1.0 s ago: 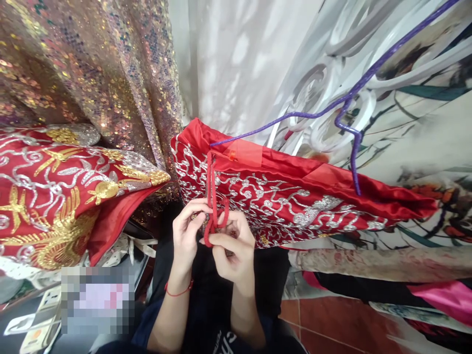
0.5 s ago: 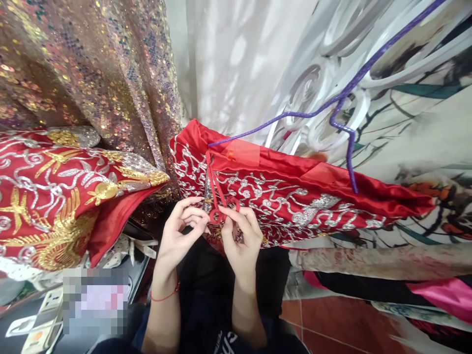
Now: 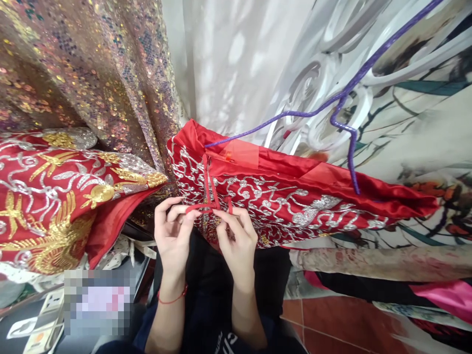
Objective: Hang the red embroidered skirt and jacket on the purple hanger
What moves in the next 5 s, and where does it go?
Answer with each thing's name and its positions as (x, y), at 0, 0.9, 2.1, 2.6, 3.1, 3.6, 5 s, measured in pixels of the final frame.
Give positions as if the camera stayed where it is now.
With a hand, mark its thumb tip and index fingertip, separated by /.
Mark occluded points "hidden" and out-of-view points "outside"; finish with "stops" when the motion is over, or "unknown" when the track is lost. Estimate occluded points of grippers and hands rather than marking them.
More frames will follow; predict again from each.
red embroidered skirt: (271, 200) (271, 200) (259, 206) (260, 202) (259, 200) (268, 202) (250, 222)
left hand: (192, 212)/(180, 201) (219, 226)/(219, 220) (179, 127)/(177, 134) (175, 121)/(176, 134) (165, 145)/(160, 134) (200, 161)/(201, 162) (166, 147)/(177, 147)
right hand: (226, 220)/(212, 213) (222, 228)/(226, 205) (385, 215)/(379, 200) (404, 184)/(386, 184) (369, 218)/(383, 220) (206, 165)/(207, 169) (218, 187)/(214, 191)

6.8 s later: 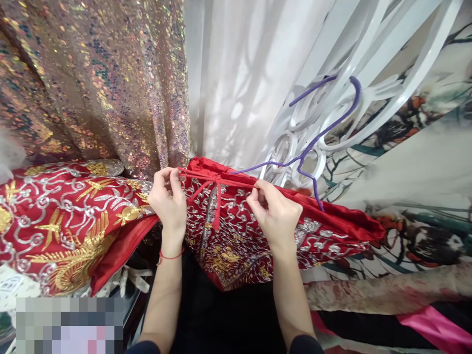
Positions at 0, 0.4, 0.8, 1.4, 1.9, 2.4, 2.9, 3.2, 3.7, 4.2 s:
red embroidered skirt: (251, 234) (251, 233) (259, 226) (266, 228) (259, 230) (248, 244) (206, 287) stops
red and gold embroidered jacket: (74, 224) (74, 224) (74, 224) (74, 224) (74, 224) (74, 224) (77, 226) (29, 254) (136, 169) (144, 174)
left hand: (175, 171)/(177, 174) (176, 176)/(180, 176) (200, 156)/(204, 173) (212, 183)/(193, 185) (211, 175)/(202, 165) (195, 179)/(187, 161) (151, 250)/(152, 238) (86, 271)/(69, 256) (106, 207)/(93, 206) (134, 125)/(89, 100)
right hand: (258, 189)/(251, 187) (256, 195)/(252, 191) (336, 225)/(351, 224) (371, 207)/(369, 210) (354, 205)/(369, 203) unknown

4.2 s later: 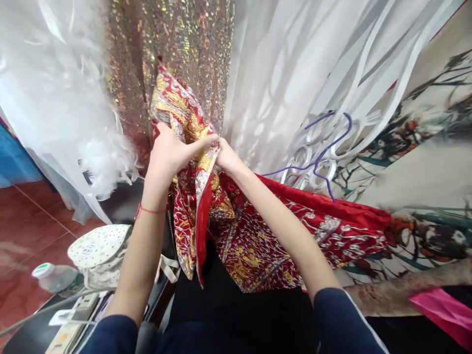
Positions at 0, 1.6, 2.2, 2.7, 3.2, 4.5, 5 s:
red and gold embroidered jacket: (192, 172) (181, 192) (181, 193) (192, 195) (201, 186) (224, 236) (235, 227)
left hand: (209, 137)/(180, 123) (162, 127)/(150, 133) (159, 127)/(148, 135) (195, 164)/(185, 153) (183, 172)/(181, 174) (281, 180)/(261, 191) (309, 167)/(307, 182)
right hand: (196, 142)/(188, 142) (182, 157)/(190, 129) (182, 168)/(183, 168) (223, 121)/(223, 128) (246, 122)/(250, 123) (347, 187)/(341, 189) (315, 197)/(318, 202)

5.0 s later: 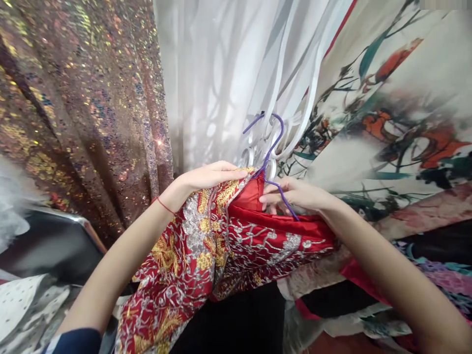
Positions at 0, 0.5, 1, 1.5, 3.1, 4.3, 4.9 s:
red and gold embroidered jacket: (188, 251) (185, 238) (173, 228) (175, 220) (234, 208) (230, 226) (232, 220)
left hand: (249, 174)/(250, 190) (219, 237)/(198, 218) (135, 209)/(138, 198) (174, 182)/(157, 169) (145, 248)/(140, 239) (233, 176)/(221, 186) (230, 222)/(224, 213)
right hand: (258, 204)/(264, 206) (262, 198)/(262, 200) (267, 225)/(272, 226) (293, 207)/(308, 214) (316, 298)/(335, 284) (293, 285)/(295, 281) (293, 255)/(288, 255)

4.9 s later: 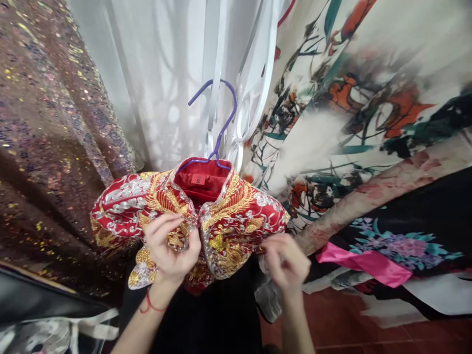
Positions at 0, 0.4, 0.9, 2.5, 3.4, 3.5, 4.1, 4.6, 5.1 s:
red and gold embroidered jacket: (199, 221) (197, 221) (199, 219) (199, 215) (201, 217) (201, 214) (203, 227) (202, 232) (210, 224)
left hand: (195, 225)/(183, 218) (213, 248)/(205, 241) (214, 253)/(214, 257) (203, 245)/(202, 247) unknown
right hand: (267, 245)/(262, 247) (273, 227)/(276, 215) (283, 232)/(287, 246) (261, 206)/(267, 199) (293, 249)/(290, 249) (299, 258)/(298, 260) (205, 279)/(208, 274) (146, 293)/(148, 299) (211, 278)/(207, 280)

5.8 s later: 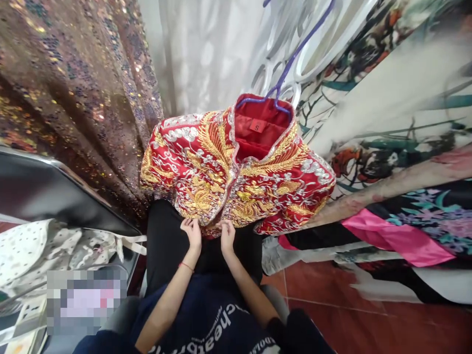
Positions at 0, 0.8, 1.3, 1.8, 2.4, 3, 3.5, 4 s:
red and gold embroidered jacket: (235, 177) (232, 174) (233, 166) (231, 168) (231, 164) (232, 164) stops
left hand: (198, 210)/(198, 211) (214, 225)/(212, 219) (210, 230)/(209, 226) (215, 226)/(212, 217) (216, 225)/(213, 217) (218, 232)/(215, 222) (219, 233)/(215, 224) (222, 236)/(216, 225)
right hand: (219, 217)/(217, 218) (218, 232)/(218, 230) (216, 236)/(216, 235) (215, 235)/(217, 225) (217, 234)/(219, 226) (220, 229)/(220, 226) (218, 237)/(221, 232) (221, 235)/(224, 228)

